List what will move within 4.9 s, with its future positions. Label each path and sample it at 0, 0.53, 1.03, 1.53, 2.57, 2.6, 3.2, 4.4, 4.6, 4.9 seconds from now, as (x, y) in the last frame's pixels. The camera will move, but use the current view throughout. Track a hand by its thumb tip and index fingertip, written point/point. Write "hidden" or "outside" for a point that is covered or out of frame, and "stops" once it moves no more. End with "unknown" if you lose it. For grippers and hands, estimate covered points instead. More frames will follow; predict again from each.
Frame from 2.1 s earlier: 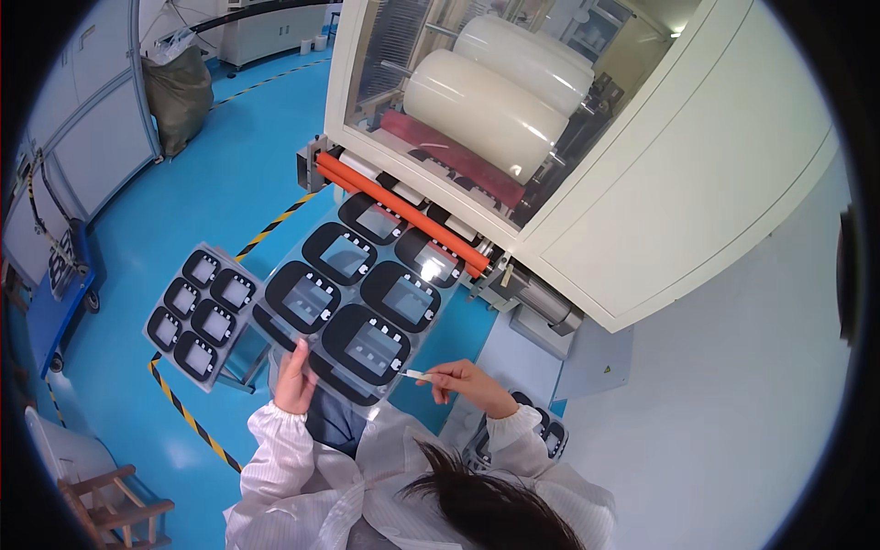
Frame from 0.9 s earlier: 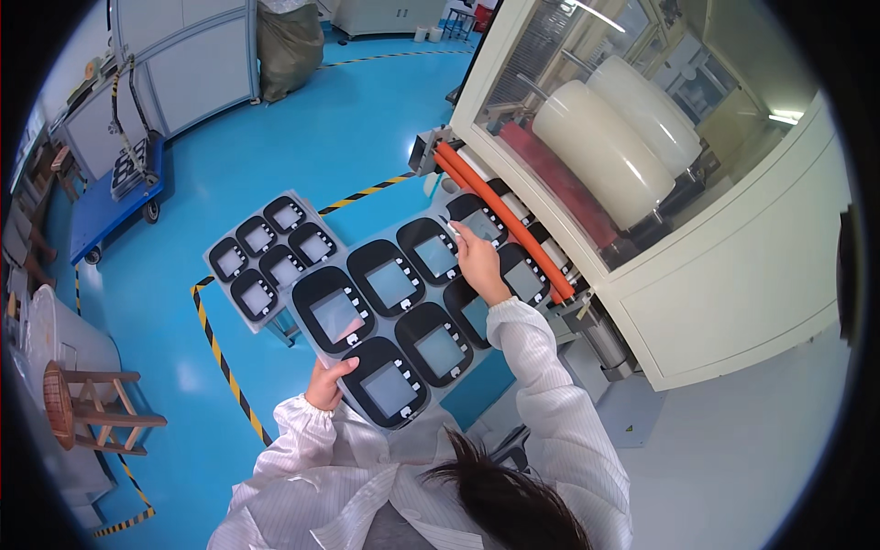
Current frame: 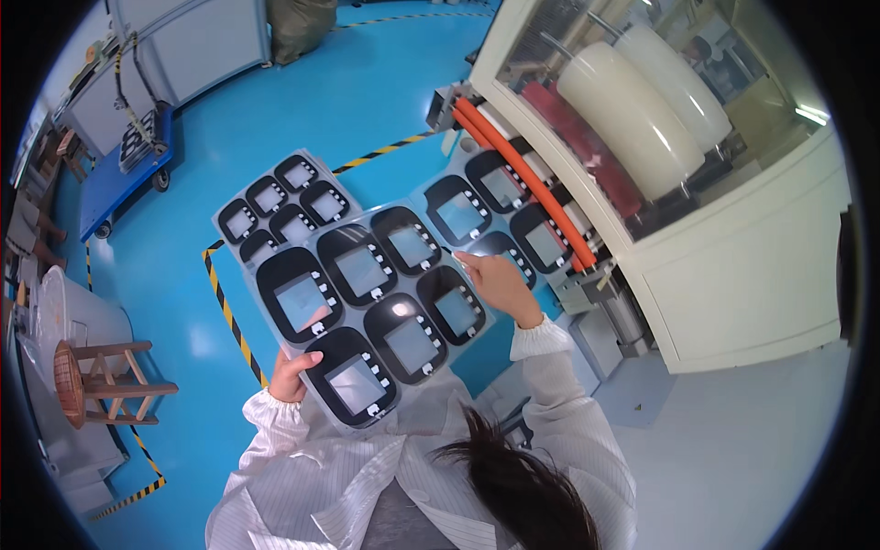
small knife with white handle: (454, 253) (420, 231) (419, 246) (467, 346) (518, 254) (516, 243) (452, 186) (513, 286) (522, 281) (523, 284)
clear sheet with six black frames: (381, 305) (358, 315) (345, 320) (325, 336) hidden hidden hidden hidden hidden hidden
clear sheet with six black frames: (503, 227) (503, 227) (503, 227) (503, 227) (489, 229) (489, 226) (484, 243) (409, 259) (405, 291) (425, 234)
clear sheet with six black frames: hidden hidden hidden hidden (551, 192) (551, 192) (551, 192) (518, 196) (522, 186) (522, 181)
left hand: (319, 360)/(323, 317) (292, 366)/(298, 327) (275, 378)/(279, 332) (248, 393)/(252, 345) (379, 301)/(378, 281) (384, 305)/(380, 281) (377, 340)/(372, 302) (255, 354)/(257, 318) (251, 363)/(268, 329) (288, 306)/(309, 285)
right hand: (468, 267)/(458, 250) (433, 243)/(423, 226) (435, 260)/(420, 247) (479, 351)/(464, 344) (522, 267)/(512, 260) (524, 252)/(516, 242) (464, 208)/(458, 188) (521, 291)/(509, 297) (531, 289)/(516, 298) (535, 289)/(517, 302)

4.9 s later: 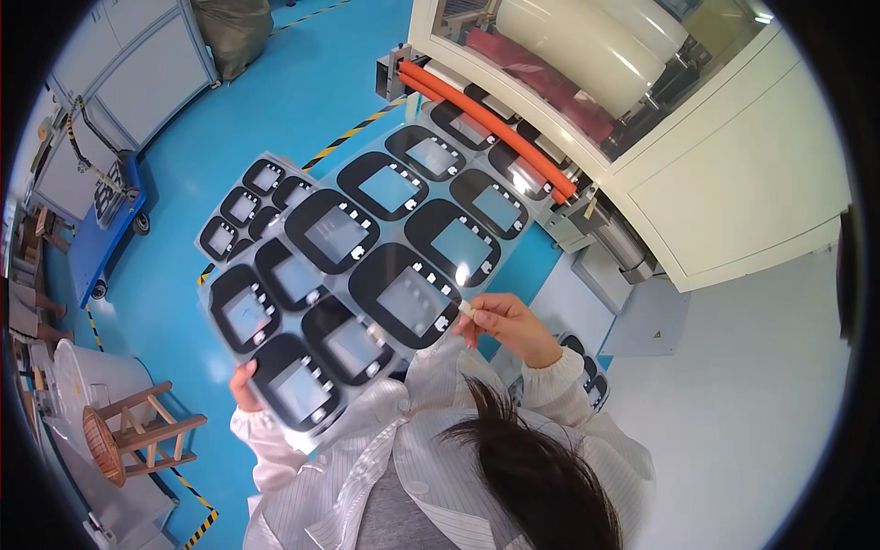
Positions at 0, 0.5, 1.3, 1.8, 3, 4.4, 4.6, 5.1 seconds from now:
small knife with white handle: (465, 307) (476, 200) (413, 188) (536, 264) (446, 302) (398, 212) (447, 264) (478, 306)
clear sheet with six black frames: (419, 217) (410, 234) (370, 285) (316, 234) (252, 219) stops
clear sheet with six black frames: hidden (490, 158) (490, 158) (490, 158) (402, 241) (346, 302) (340, 301) (340, 296)
clear sheet with six black frames: hidden hidden hidden hidden (467, 182) (467, 182) (467, 182) (455, 196)
left hand: (251, 361)/(269, 332) (345, 305)/(343, 280) (312, 358)/(310, 320) (265, 293)/(275, 279) (317, 295)/(335, 264) (284, 362)/(280, 320) (276, 363)/(270, 320) (293, 335)/(291, 295)
right hand: (478, 312)/(462, 326) (492, 210)/(482, 202) (432, 200)/(416, 188) (542, 272)/(533, 278) (467, 308)/(456, 312) (412, 222)/(405, 217) (462, 281)/(450, 271) (490, 308)/(482, 318)

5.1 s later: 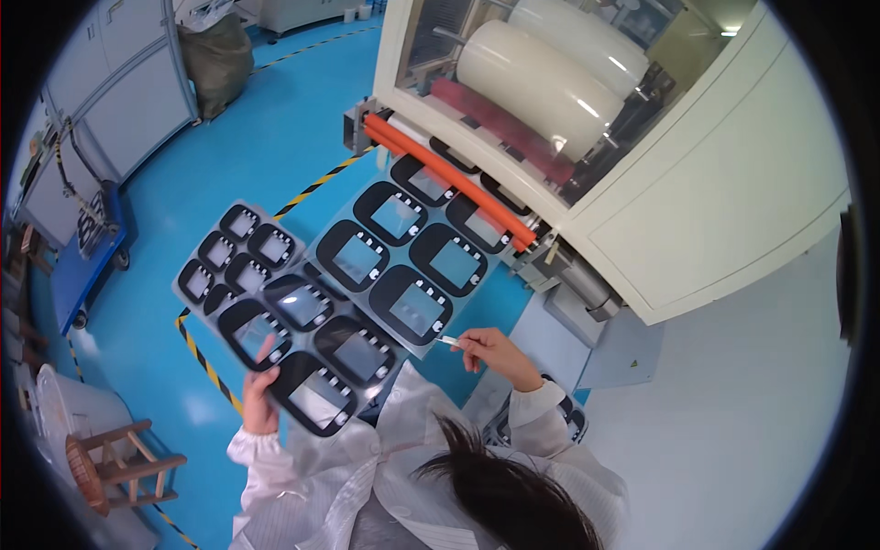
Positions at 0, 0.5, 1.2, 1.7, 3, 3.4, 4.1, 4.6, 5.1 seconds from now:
small knife with white handle: (450, 341) (446, 367) (426, 220) (367, 206) (440, 324) (436, 334) (445, 220) (373, 197) (431, 279)
clear sheet with six black frames: (422, 239) (394, 259) (377, 292) (360, 313) (340, 317) (326, 333) hidden hidden hidden
clear sheet with six black frames: hidden hidden (446, 209) (446, 209) (430, 234) (422, 243) (380, 274) (351, 309) (332, 330)
left hand: (276, 375)/(273, 338) (341, 306)/(347, 293) (328, 350)/(318, 312) (311, 375)/(302, 332) (310, 354)/(302, 318) (336, 315)/(339, 299) (329, 338)/(328, 311) (313, 368)/(309, 332) (291, 393)/(288, 356)
right hand: (461, 342)/(455, 352) (463, 367)/(455, 377) (434, 228)/(428, 214) (378, 216)/(371, 206) (457, 326)/(446, 332) (452, 335)/(438, 345) (454, 229)/(445, 214) (383, 207)/(376, 197) (448, 291)/(434, 283)

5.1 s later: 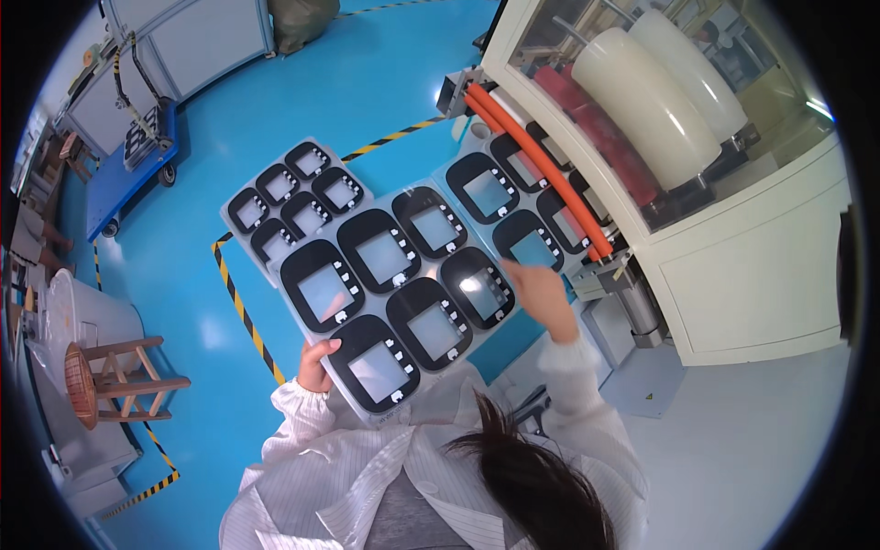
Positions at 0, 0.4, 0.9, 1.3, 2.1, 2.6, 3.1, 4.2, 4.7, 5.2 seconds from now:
small knife with white handle: (503, 261) (557, 333) (524, 312) (514, 317) (498, 307) (490, 174) (448, 173) (512, 292) (510, 302) (506, 283)
clear sheet with six black frames: (406, 289) (342, 217) (287, 196) (297, 203) (295, 194) stops
clear sheet with six black frames: (529, 202) (529, 202) (529, 202) (497, 232) (456, 245) (445, 257) (428, 275) (401, 267) (384, 283) hidden
clear sheet with six black frames: hidden hidden hidden hidden (555, 188) (555, 188) (555, 188) (566, 196) (572, 206) (514, 230)
left hand: (336, 343)/(339, 303) (299, 259)/(302, 236) (249, 232)/(247, 227) (297, 282)/(264, 247) (345, 291)/(376, 255) (382, 294)/(385, 260) (367, 323)/(366, 281) (356, 306)/(353, 270) (397, 273)/(395, 250) (400, 279)/(401, 247)
right hand: (517, 277)/(504, 266) (571, 341)/(563, 345) (535, 317)/(523, 319) (523, 323)/(511, 329) (515, 313)/(504, 319) (497, 188)/(490, 171) (462, 183)/(452, 171) (526, 302)/(515, 306) (525, 307)/(511, 319) (522, 290)/(511, 296)

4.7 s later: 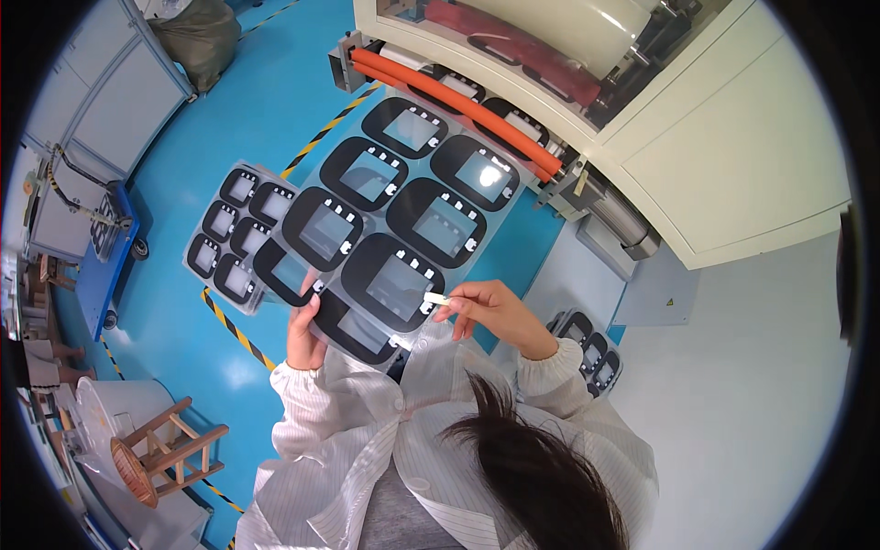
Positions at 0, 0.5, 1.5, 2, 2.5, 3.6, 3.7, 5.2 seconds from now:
small knife with white handle: (435, 298) (427, 277) (382, 181) (395, 309) (271, 327) (409, 336) (395, 358) (359, 225)
clear sheet with six black frames: (403, 203) (348, 258) (279, 317) (202, 345) (156, 383) (186, 376) (194, 379) hidden
clear sheet with six black frames: hidden (472, 146) (472, 146) (472, 146) (472, 146) (417, 217) (401, 217) (357, 308)
left hand: (317, 298)/(318, 269) (318, 306)/(317, 269) (281, 356)/(277, 313) (214, 393)/(203, 356) (202, 394)/(188, 360) (212, 438)/(205, 424) (214, 439)/(211, 424) (284, 407)/(279, 369)
right hand: (453, 300)/(444, 315) (445, 280)/(438, 288) (397, 190)/(380, 179) (406, 316)/(393, 321) (284, 335)/(279, 341) (427, 340)/(420, 342) (406, 365)/(397, 368) (371, 232)/(365, 229)

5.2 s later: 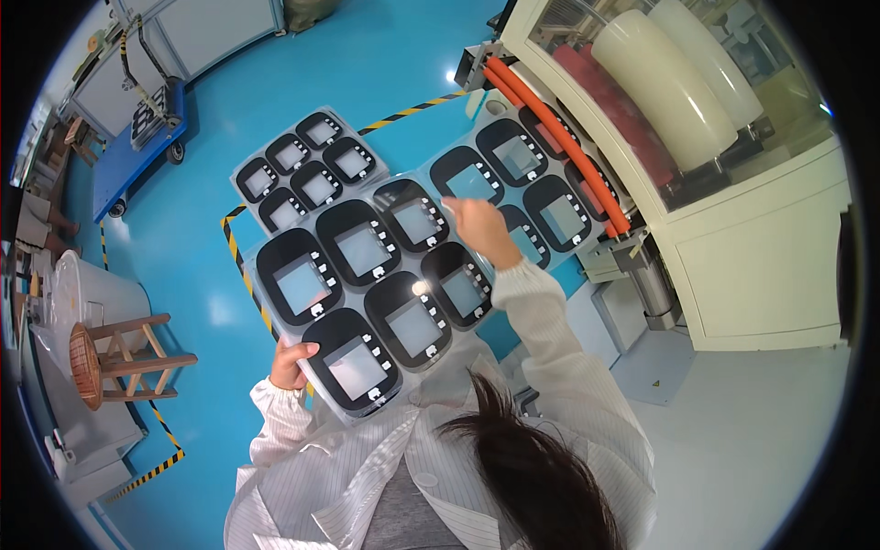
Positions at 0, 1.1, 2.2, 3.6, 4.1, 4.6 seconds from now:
small knife with white handle: (447, 202) (531, 318) (459, 145) (535, 277) (507, 294) (515, 244)
clear sheet with six black frames: (533, 190) (518, 202) (440, 247) (295, 158) (299, 165) (299, 165)
clear sheet with six black frames: hidden hidden (548, 181) (515, 202) (485, 210) (455, 222)
left hand: (313, 349)/(318, 310) (393, 253)/(406, 241) (353, 314)/(361, 277) (243, 197)/(247, 190) (240, 201)/(232, 196) (375, 252)/(391, 227)
right hand: (457, 212)/(450, 208) (547, 323)/(531, 324) (471, 162)/(462, 149) (546, 279)/(532, 285) (522, 300)/(509, 304) (522, 258)/(514, 261)

